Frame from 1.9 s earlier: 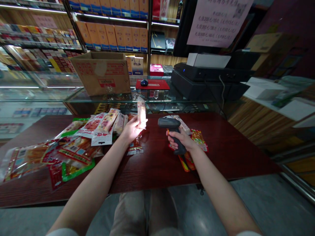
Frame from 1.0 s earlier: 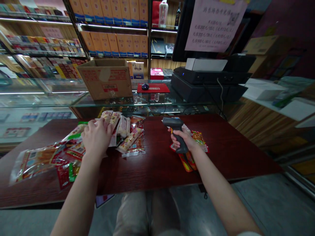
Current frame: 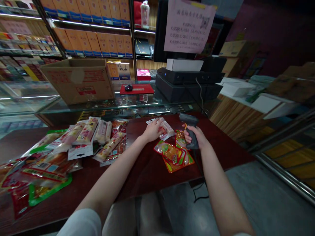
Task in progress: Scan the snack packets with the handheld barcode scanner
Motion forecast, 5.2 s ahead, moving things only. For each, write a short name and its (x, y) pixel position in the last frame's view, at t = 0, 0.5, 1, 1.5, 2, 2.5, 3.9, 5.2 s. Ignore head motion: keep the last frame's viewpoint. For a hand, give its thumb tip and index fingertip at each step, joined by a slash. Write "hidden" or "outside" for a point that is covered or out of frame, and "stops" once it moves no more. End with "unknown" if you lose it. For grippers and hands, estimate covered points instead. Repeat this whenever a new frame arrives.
black handheld barcode scanner: (190, 127) (190, 128) (188, 128) (158, 130) (157, 133) (158, 133) (183, 128) (180, 128)
pale wrapped snack bar: (166, 126) (161, 124) (141, 124) (122, 123) (125, 124) (105, 115) (80, 128) (80, 128)
white and red flat snack packet: (162, 131) (162, 131) (162, 131) (162, 131) (162, 131) (162, 131) (157, 130) (136, 129)
left hand: (161, 131)/(163, 121) (166, 130)/(164, 127) (139, 135)/(140, 121) (122, 136)/(122, 122) (122, 138)/(123, 123) (111, 132)/(107, 121) (159, 130)/(148, 123) (141, 129)/(140, 126)
right hand: (186, 126)/(183, 125) (187, 127)/(183, 127) (184, 127)/(180, 127) (154, 131)/(156, 133) (151, 135)/(152, 136) (152, 135)/(152, 134) (179, 129)/(177, 127) (177, 128)/(173, 127)

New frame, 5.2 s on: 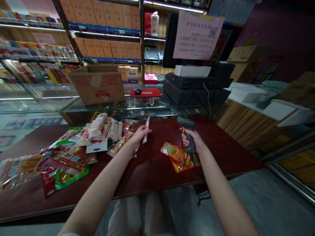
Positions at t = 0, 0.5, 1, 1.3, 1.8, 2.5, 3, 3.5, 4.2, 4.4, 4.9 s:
black handheld barcode scanner: (188, 130) (162, 133) (159, 138) (160, 138) (167, 137) (178, 140) (176, 130) (175, 131) (174, 131) (174, 131) (189, 127)
white and red flat snack packet: (147, 129) (117, 121) (115, 121) (115, 121) (112, 110) (126, 140) stops
red and green snack packet: (171, 150) (171, 150) (171, 150) (171, 150) (171, 150) (171, 150) (152, 136) (128, 121) (135, 122) (136, 122) (126, 124)
left hand: (150, 129)/(149, 127) (120, 118)/(130, 115) (117, 117)/(129, 115) (117, 117)/(131, 116) (122, 117)/(121, 112) (149, 141)/(149, 133) (149, 140)/(148, 137) (128, 123)/(131, 125) (134, 125)/(135, 129) (134, 126)/(136, 130) (121, 127)/(122, 119)
right hand: (184, 130)/(180, 129) (158, 134)/(155, 134) (155, 141)/(154, 142) (155, 140)/(155, 142) (163, 139)/(160, 137) (175, 139)/(172, 139) (174, 127)/(169, 128) (171, 130)/(168, 130) (170, 131)/(169, 132) (170, 131)/(169, 132) (185, 126)/(182, 126)

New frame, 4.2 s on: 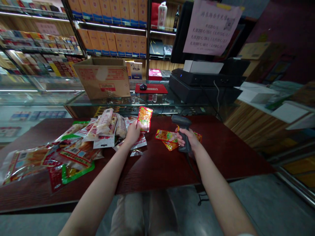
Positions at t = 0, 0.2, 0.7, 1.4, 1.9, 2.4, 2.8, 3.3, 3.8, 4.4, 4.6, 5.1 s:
black handheld barcode scanner: (183, 130) (183, 130) (199, 126) (186, 128) (190, 132) (185, 135) (186, 135) (191, 133) (189, 135) (185, 138) (185, 139) (188, 135)
red and green snack packet: (145, 119) (145, 119) (135, 120) (148, 137) stops
red and green snack packet: (166, 136) (166, 136) (166, 136) (167, 136) (149, 119) (147, 116) (148, 116) (150, 118) (139, 124) (141, 125) (142, 125) (144, 118)
left hand: (140, 122)/(142, 126) (140, 122)/(142, 127) (128, 123)/(129, 115) (160, 141)/(159, 135) (144, 122)/(143, 125) (145, 121)/(144, 121) (145, 122)/(144, 120) (145, 126)/(148, 118) (147, 128)/(150, 126) (147, 129)/(148, 130) (147, 129)/(149, 129) (134, 120)/(136, 122)
right hand: (179, 129)/(177, 130) (179, 130)/(177, 131) (195, 125)/(191, 125) (184, 126)/(181, 127) (188, 131)/(183, 131) (182, 135)/(182, 137) (182, 136)/(181, 137) (187, 133)/(183, 134) (185, 136)/(183, 137) (182, 140)/(179, 140) (181, 140)/(179, 141) (185, 135)/(184, 137)

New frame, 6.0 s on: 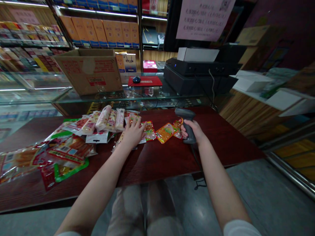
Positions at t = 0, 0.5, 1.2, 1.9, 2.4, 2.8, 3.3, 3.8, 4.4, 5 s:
black handheld barcode scanner: (187, 122) (188, 122) (189, 122) (180, 127) (182, 126) (187, 122) (182, 121) (195, 118) (186, 122) (185, 123)
red and green snack packet: (148, 131) hidden hidden (143, 125) (143, 125) (143, 125) (143, 125) (143, 125) (143, 125) hidden
orange snack packet: (165, 132) (165, 132) (151, 114) (142, 109) (142, 109) (135, 104) (145, 115) stops
red and green snack packet: (178, 128) (178, 128) (178, 128) (178, 128) (178, 128) (178, 128) (178, 128) (162, 124) (151, 108) (155, 118)
left hand: (145, 131)/(147, 124) (160, 131)/(152, 128) (148, 115)/(153, 115) (142, 111)/(145, 111) (141, 111)/(145, 112) (134, 113)/(131, 108) (161, 130)/(163, 121) (162, 134)/(157, 129) (143, 111)/(145, 108) (152, 117)/(149, 113)
right hand: (184, 121)/(182, 122) (185, 120)/(182, 121) (185, 120)/(181, 121) (176, 128)/(174, 130) (178, 127)/(175, 128) (183, 120)/(180, 122) (179, 119)/(177, 121) (193, 115)/(188, 117) (183, 121)/(178, 122) (182, 123)/(177, 124)

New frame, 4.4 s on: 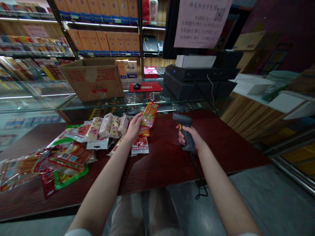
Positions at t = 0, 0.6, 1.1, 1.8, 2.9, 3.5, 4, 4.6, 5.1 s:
black handheld barcode scanner: (186, 128) (185, 129) (183, 130) (183, 131) (182, 131) (178, 130) (145, 134) (106, 132) (112, 133)
orange snack packet: (145, 120) (145, 120) (145, 120) (145, 120) (145, 120) (145, 120) (145, 120) (145, 121) (154, 121)
red and green snack packet: (149, 114) (153, 124) (145, 125) (147, 125) (140, 124) (142, 128) (129, 134) stops
left hand: (142, 117)/(144, 114) (151, 123)/(148, 119) (139, 114)/(153, 122) (146, 118)/(153, 121) (144, 125)/(135, 115) (145, 128)/(140, 121) (150, 135)/(152, 133) (102, 125)/(112, 140) (109, 128)/(116, 143)
right hand: (182, 127)/(178, 128) (181, 128)/(177, 129) (180, 129)/(176, 130) (180, 131)/(176, 132) (179, 130)/(174, 130) (181, 128)/(178, 132) (143, 144)/(150, 133) (148, 124)/(155, 119) unknown

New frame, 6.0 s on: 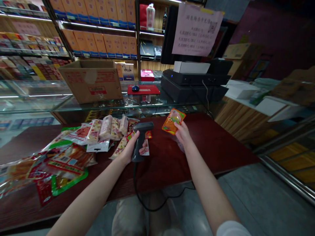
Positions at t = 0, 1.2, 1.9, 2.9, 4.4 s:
black handheld barcode scanner: (141, 136) (146, 139) (128, 129) (126, 132) (138, 135)
orange snack packet: (173, 122) (172, 126) (194, 129) (191, 131) (191, 131)
red and green snack packet: (148, 134) (148, 134) (148, 134) (151, 126) (160, 119)
left hand: (141, 130)/(143, 145) (147, 135)/(151, 143) (127, 121)/(131, 133) (126, 121)/(129, 134) (141, 130)/(142, 140)
right hand: (173, 123)/(176, 118) (174, 121)/(171, 117) (193, 128)/(203, 123) (153, 127)/(159, 121) (162, 130)/(160, 119)

